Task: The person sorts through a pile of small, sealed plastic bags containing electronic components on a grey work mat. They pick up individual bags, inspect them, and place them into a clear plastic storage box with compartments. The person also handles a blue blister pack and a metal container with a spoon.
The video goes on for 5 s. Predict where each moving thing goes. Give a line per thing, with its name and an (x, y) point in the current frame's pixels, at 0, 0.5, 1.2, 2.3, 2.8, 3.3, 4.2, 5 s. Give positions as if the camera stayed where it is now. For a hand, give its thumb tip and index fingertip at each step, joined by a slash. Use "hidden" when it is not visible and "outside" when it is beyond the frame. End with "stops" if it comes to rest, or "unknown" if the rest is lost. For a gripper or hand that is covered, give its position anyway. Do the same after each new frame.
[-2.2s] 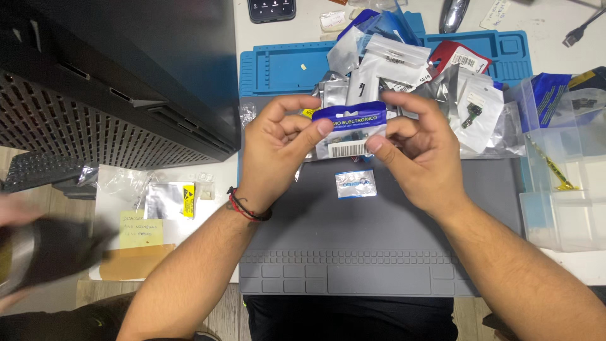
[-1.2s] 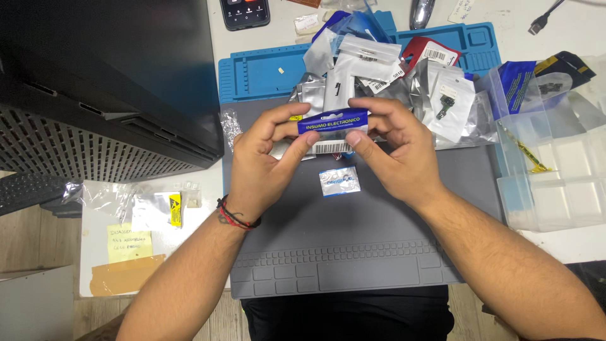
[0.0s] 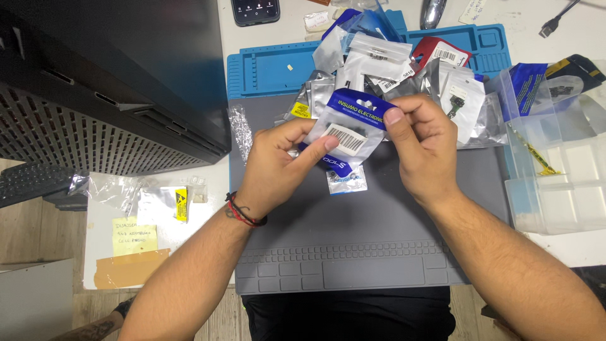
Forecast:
blue and white pouch with barcode: (348, 131) (339, 117) (340, 117) (342, 115) (338, 114) (335, 140) (385, 155) (556, 82)
left hand: (333, 141)/(334, 134) (330, 137)/(326, 111) (316, 131)/(327, 114) (327, 138)/(296, 73) (331, 141)/(314, 83) (336, 145)/(337, 134) (360, 180)/(352, 134) (341, 155)/(344, 134)
right hand: (392, 108)/(381, 108) (355, 141)/(393, 72) (362, 132)/(366, 108) (362, 131)/(374, 98) (351, 139)/(358, 109) (354, 137)/(353, 126) (404, 159)/(398, 147) (578, 56)/(563, 59)

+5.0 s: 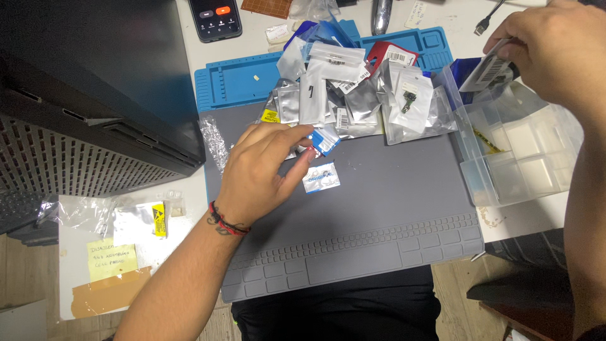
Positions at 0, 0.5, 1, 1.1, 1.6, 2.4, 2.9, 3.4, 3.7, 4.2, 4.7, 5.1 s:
blue and white pouch with barcode: (492, 71) (484, 79) (475, 74) (475, 76) (471, 68) (471, 62) (482, 70) (467, 80) (476, 82) (483, 77) (481, 76) (476, 75)
left hand: (310, 150)/(310, 131) (308, 148)/(306, 131) (307, 145)/(303, 127) (306, 145)/(304, 126) (306, 147)/(304, 128) (305, 148)/(302, 127) (290, 133)/(276, 103) (291, 134)/(282, 107) (290, 134)/(283, 109) (238, 121)/(253, 91) (242, 115)/(239, 82) (236, 134)/(248, 87)
right hand: (506, 47)/(495, 51) (486, 61)/(481, 64) (466, 94)/(479, 53) (466, 100)/(477, 34) (462, 85)/(477, 45) (458, 86)/(463, 34) (468, 94)/(468, 38) (463, 96)/(448, 55) (471, 98)/(463, 66) (476, 96)/(478, 80) (474, 74)/(464, 52) (469, 72)/(470, 33)

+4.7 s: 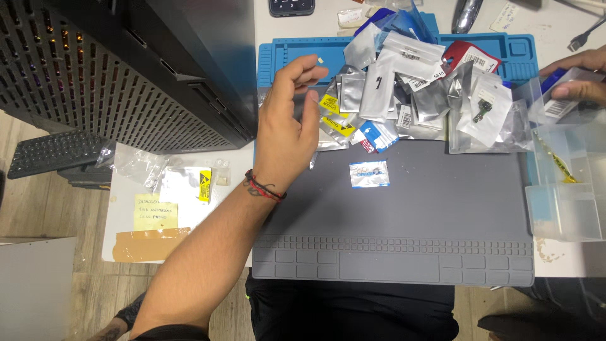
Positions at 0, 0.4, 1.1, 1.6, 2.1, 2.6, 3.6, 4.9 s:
small white bag with black component: (378, 89) (378, 89) (378, 89) (378, 89) (378, 89) (374, 101) (329, 100) (315, 95)
left hand: (308, 95)/(315, 60) (297, 113)/(323, 66) (310, 113)/(333, 77) (322, 117)/(341, 86) (357, 141)/(360, 121) (371, 137)/(351, 98) (319, 93)/(320, 56) (319, 93)/(322, 70)
right hand: (552, 94)/(545, 67) (551, 90)/(563, 47) (428, 133)/(432, 91) (396, 126)/(405, 109) (378, 125)/(374, 99) (388, 124)/(393, 118) (381, 134)/(384, 115) unknown

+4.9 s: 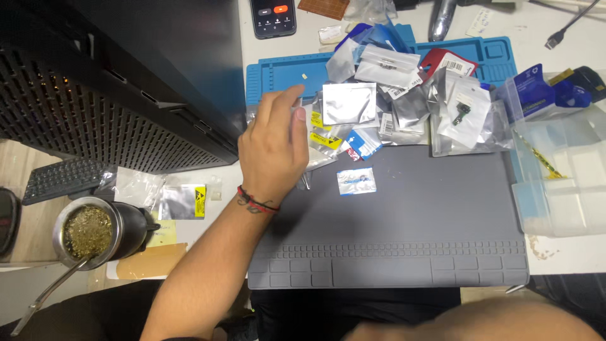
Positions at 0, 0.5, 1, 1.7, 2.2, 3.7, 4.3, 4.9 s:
small white bag with black component: (296, 112) (291, 112) (294, 112) (305, 127) (300, 113) stops
silver antistatic bag with DA sticker: (349, 103) (349, 103) (349, 103) (345, 107) (361, 103) (338, 121) stops
left hand: (299, 110)/(302, 89) (289, 111)/(298, 88) (290, 113)/(299, 89) (314, 121)/(315, 97) (326, 126)/(322, 101) (328, 124)/(304, 149) (331, 129)/(316, 141) (329, 126)/(311, 144)

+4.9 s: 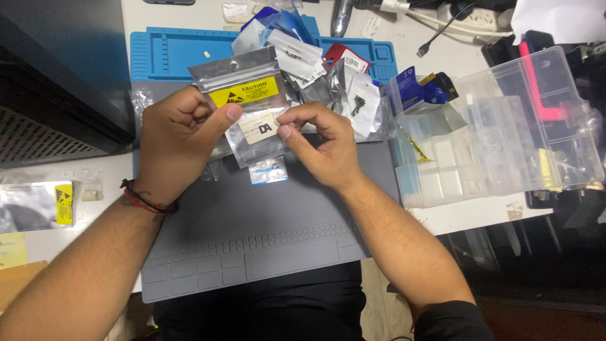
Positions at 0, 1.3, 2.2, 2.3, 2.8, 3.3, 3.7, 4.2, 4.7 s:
silver antistatic bag with DA sticker: (246, 104) (250, 107) (266, 131) (267, 126) (270, 125) (271, 127) (297, 108) (328, 98) (311, 112)
left hand: (235, 109)/(216, 128) (234, 109)/(218, 124) (194, 88)/(247, 113) (233, 112)/(251, 103) (254, 125)/(251, 107) (256, 128)/(261, 113) (214, 89)/(217, 76) (225, 117)/(191, 70) (220, 115)/(206, 76)
right hand: (283, 127)/(282, 121) (281, 128)/(282, 121) (286, 121)/(288, 112) (289, 120)/(291, 109) (285, 122)/(290, 94) (283, 124)/(287, 96) (313, 100)/(325, 83) (354, 86)/(359, 67) (332, 108)/(318, 83)

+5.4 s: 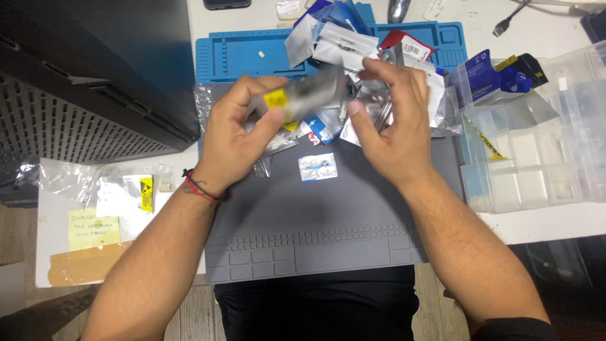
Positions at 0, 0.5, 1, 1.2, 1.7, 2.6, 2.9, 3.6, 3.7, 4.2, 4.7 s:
grey antistatic bag with yellow caution label: (297, 97) (325, 83) (366, 53) (369, 54) (374, 50) (335, 98) (317, 107) (321, 123) (325, 126) (599, 132) (562, 134)
long antistatic bag with yellow label: (293, 115) (293, 115) (291, 97) (293, 93) (290, 88) (297, 103) (312, 136) (326, 146) (324, 149) (326, 127) (332, 131)
left hand: (281, 108)/(272, 109) (276, 98)/(275, 85) (286, 118)/(271, 105) (281, 106)/(273, 107) (276, 96)/(270, 92) (275, 100)/(279, 95) (296, 126)/(291, 130) (317, 144)/(296, 152) (315, 140)/(297, 153) (311, 128)/(307, 130) (312, 129)/(310, 131)
right hand: (352, 105)/(366, 65) (345, 112)/(357, 105) (374, 84)/(388, 83) (376, 86)/(389, 83) (385, 85)/(387, 74) (373, 98)/(367, 91) (348, 114)/(350, 103) (345, 124)/(346, 117) (336, 137)/(343, 107) (597, 127)/outside (549, 135)/(582, 123)

